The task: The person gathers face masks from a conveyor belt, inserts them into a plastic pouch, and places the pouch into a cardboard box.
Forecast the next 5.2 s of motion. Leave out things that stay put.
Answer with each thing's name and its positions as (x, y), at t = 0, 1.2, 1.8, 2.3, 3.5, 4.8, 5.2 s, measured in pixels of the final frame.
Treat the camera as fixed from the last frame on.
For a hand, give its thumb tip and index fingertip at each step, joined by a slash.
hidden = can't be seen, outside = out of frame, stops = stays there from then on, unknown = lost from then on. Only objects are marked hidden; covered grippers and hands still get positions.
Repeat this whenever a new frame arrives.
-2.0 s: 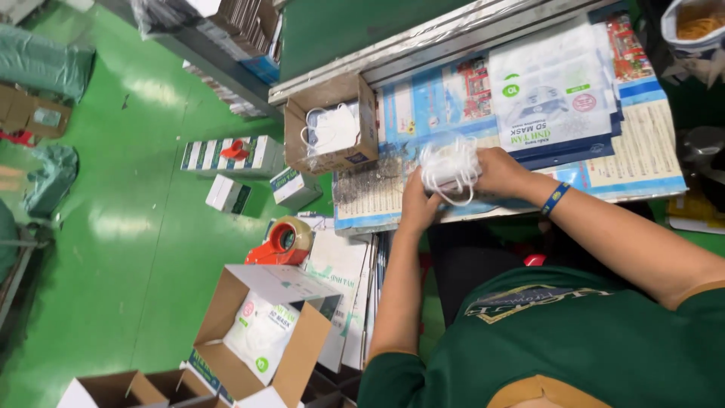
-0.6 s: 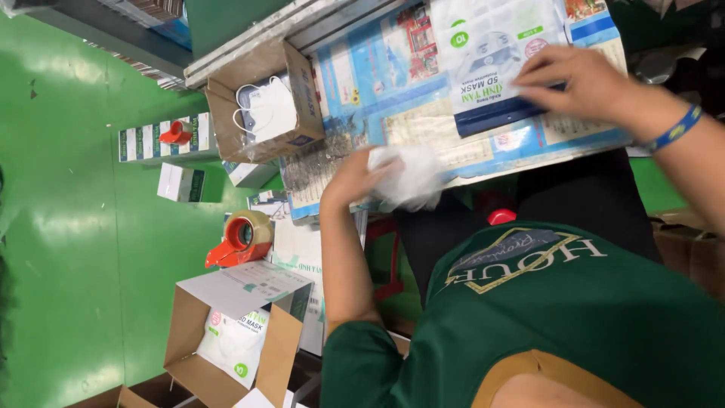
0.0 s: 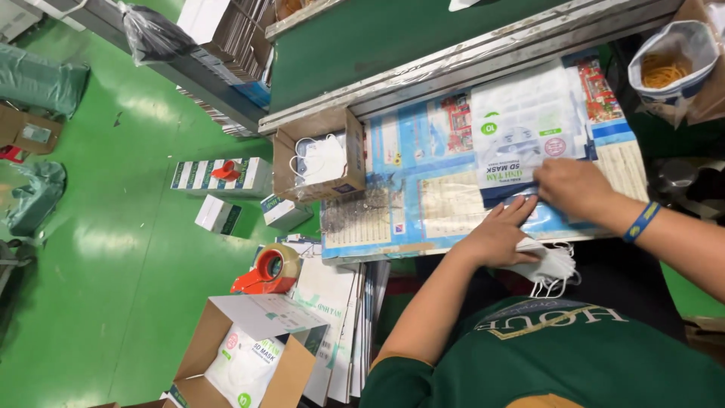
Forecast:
stack of white face masks: (546, 263) (478, 215) hidden hidden hidden hidden hidden
stack of white face masks: (464, 3) (464, 3) (464, 3) (464, 3) (422, 23) (502, 230) (505, 236)
white and navy plastic mask pouch: (523, 150) (541, 190) (532, 298) (564, 276) (429, 178) stops
left hand: (536, 266)/(534, 244) (486, 204)/(483, 196) (538, 309)/(548, 301) (523, 269)/(526, 253) (413, 20)/(392, 32) (487, 248)/(472, 213) (491, 237)/(474, 207)
right hand: (541, 192)/(543, 187) (498, 222)/(497, 187) (528, 297)/(504, 265) (548, 267)/(544, 259) (424, 63)/(438, 30) (509, 218)/(501, 199) (505, 225)/(496, 211)

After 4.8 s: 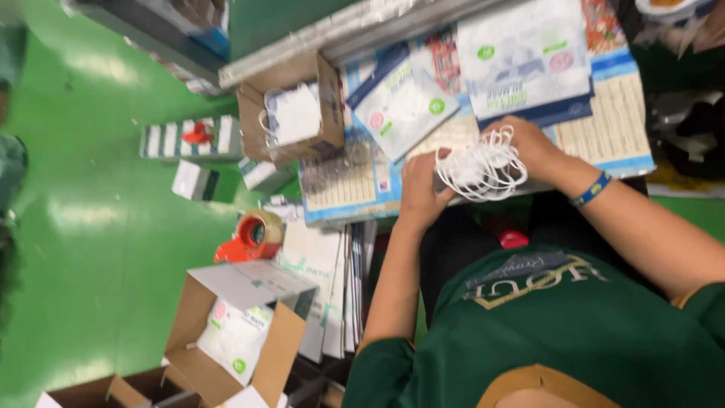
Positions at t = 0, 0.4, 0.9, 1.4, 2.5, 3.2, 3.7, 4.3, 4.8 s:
stack of white face masks: (480, 168) (475, 176) (488, 196) (531, 193) (463, 159) hidden hidden hidden hidden
white and navy plastic mask pouch: (526, 62) (526, 62) (509, 107) (510, 107) (510, 131) (563, 255) (475, 199) (388, 97) (368, 117)
left hand: (464, 187)/(448, 150) (469, 175)/(450, 145) (487, 187)/(481, 167) (532, 197)/(519, 180) (483, 157)/(492, 147) (558, 270)/(570, 264) (467, 188)/(461, 177) (377, 78)/(373, 75) outside
right hand: (486, 154)/(479, 135) (484, 163)/(475, 149) (544, 139)/(533, 122) (540, 136)/(536, 125) (499, 173)/(489, 135) (548, 267)/(523, 236) (488, 177)/(487, 168) (416, 78)/(432, 61) (394, 4)/outside

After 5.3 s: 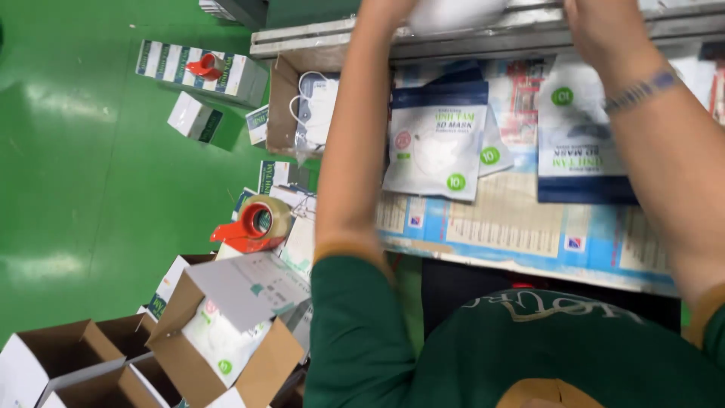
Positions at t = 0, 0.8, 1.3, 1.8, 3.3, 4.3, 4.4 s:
stack of white face masks: (455, 14) (564, 250) (545, 295) (551, 283) (519, 245) hidden hidden
white and navy plastic mask pouch: (589, 136) (589, 136) (570, 162) (557, 161) (592, 237) (562, 305) (523, 277)
left hand: (454, 11)/(430, 4) (520, 281)/(521, 222) (533, 280)/(530, 257) (550, 274)/(551, 250) (529, 251)/(544, 240) (514, 290)/(511, 282) (481, 236)/(485, 232)

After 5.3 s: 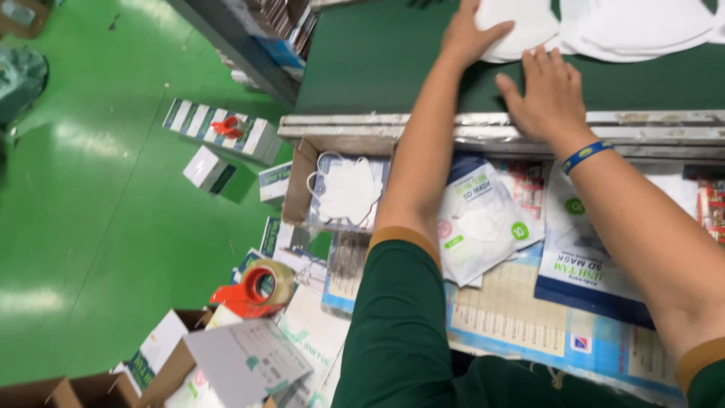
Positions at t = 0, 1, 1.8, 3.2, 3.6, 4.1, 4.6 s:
stack of white face masks: (515, 27) (534, 354) (541, 369) (499, 312) hidden hidden hidden
white and navy plastic mask pouch: (600, 255) (600, 255) (568, 259) (582, 328) outside outside (534, 372)
left hand: (507, 23)/(476, 9) (513, 352)/(518, 323) (531, 363)/(548, 306) (512, 314)/(515, 303) (543, 404)/(545, 401) (530, 399)/(523, 394) (488, 329)/(491, 325)
right hand: (501, 81)/(532, 47) (535, 345)/(537, 322) (567, 308)/(561, 288) (520, 354)/(522, 315) outside/(516, 402) (545, 404)/(545, 382) (530, 333)/(535, 327)

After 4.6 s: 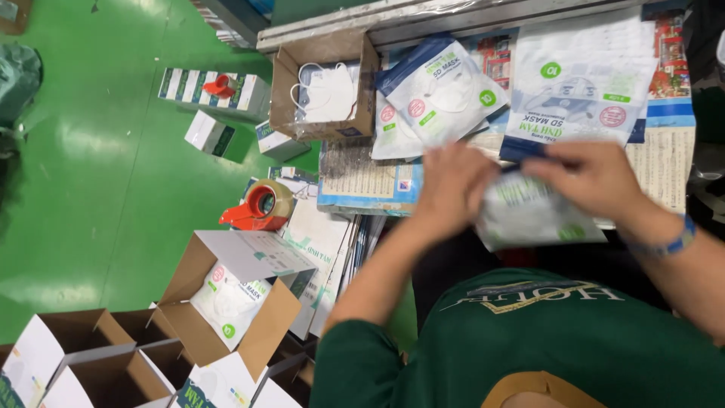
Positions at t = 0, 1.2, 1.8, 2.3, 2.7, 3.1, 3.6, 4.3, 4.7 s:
stack of white face masks: hidden outside outside (508, 148) (499, 198) (505, 201) (495, 195) (559, 228) (546, 191)
white and navy plastic mask pouch: (535, 206) (423, 97) (417, 79) stops
white and navy plastic mask pouch: (575, 104) (575, 104) (575, 104) (575, 104) (575, 104) (575, 104) (573, 100) (574, 101) (592, 120)
left hand: (489, 173)/(491, 167) (442, 36)/outside outside (475, 166)/(469, 104) (487, 198)/(483, 174) (490, 193)/(483, 164) (493, 202)/(492, 187) (558, 226)/(564, 197) (515, 181)/(527, 161)
right hand: (528, 169)/(533, 164) outside outside (521, 157)/(508, 138) (505, 197)/(498, 177) (510, 200)/(512, 175) (577, 147)/(578, 138) (568, 145)/(559, 117) (570, 141)/(552, 134)

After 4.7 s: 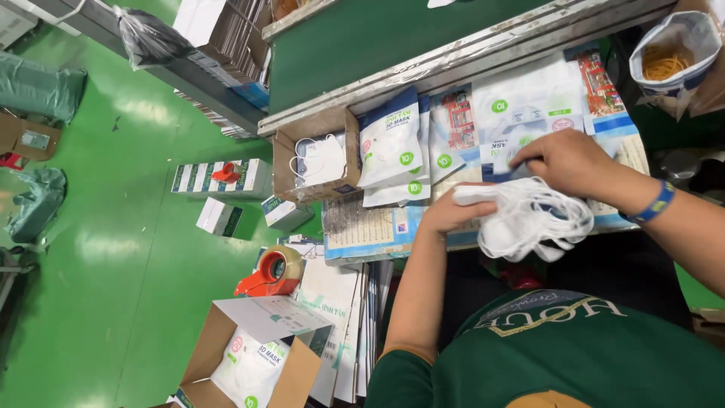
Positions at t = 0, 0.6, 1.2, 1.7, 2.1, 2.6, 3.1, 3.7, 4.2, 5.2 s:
stack of white face masks: (523, 215) (470, 205) hidden hidden hidden hidden hidden hidden hidden hidden
stack of white face masks: (444, 2) hidden hidden hidden hidden hidden hidden outside (483, 198) (531, 229)
white and navy plastic mask pouch: (544, 147) (524, 169) (530, 199) (565, 277) (538, 275) (479, 197) (419, 142) (408, 138) stops
white and navy plastic mask pouch: (527, 100) (527, 100) (527, 100) (527, 100) (527, 100) (527, 100) (527, 100) (527, 100) (527, 100) (516, 144)
left hand: (493, 210)/(500, 191) (476, 191)/(477, 186) (515, 230)/(530, 225) (540, 303)/(550, 297) (519, 262)/(512, 253) (430, 172)/(427, 164) (413, 117)/(391, 100) (413, 8)/outside (466, 216)/(450, 176) (515, 225)/(514, 191)
right hand: (530, 167)/(514, 164) (489, 209)/(484, 175) (512, 250)/(496, 226) (546, 275)/(538, 261) (543, 252)/(539, 246) (489, 165)/(484, 155) (416, 57)/(422, 36) (426, 17)/outside (515, 217)/(499, 204) (537, 185)/(534, 176)

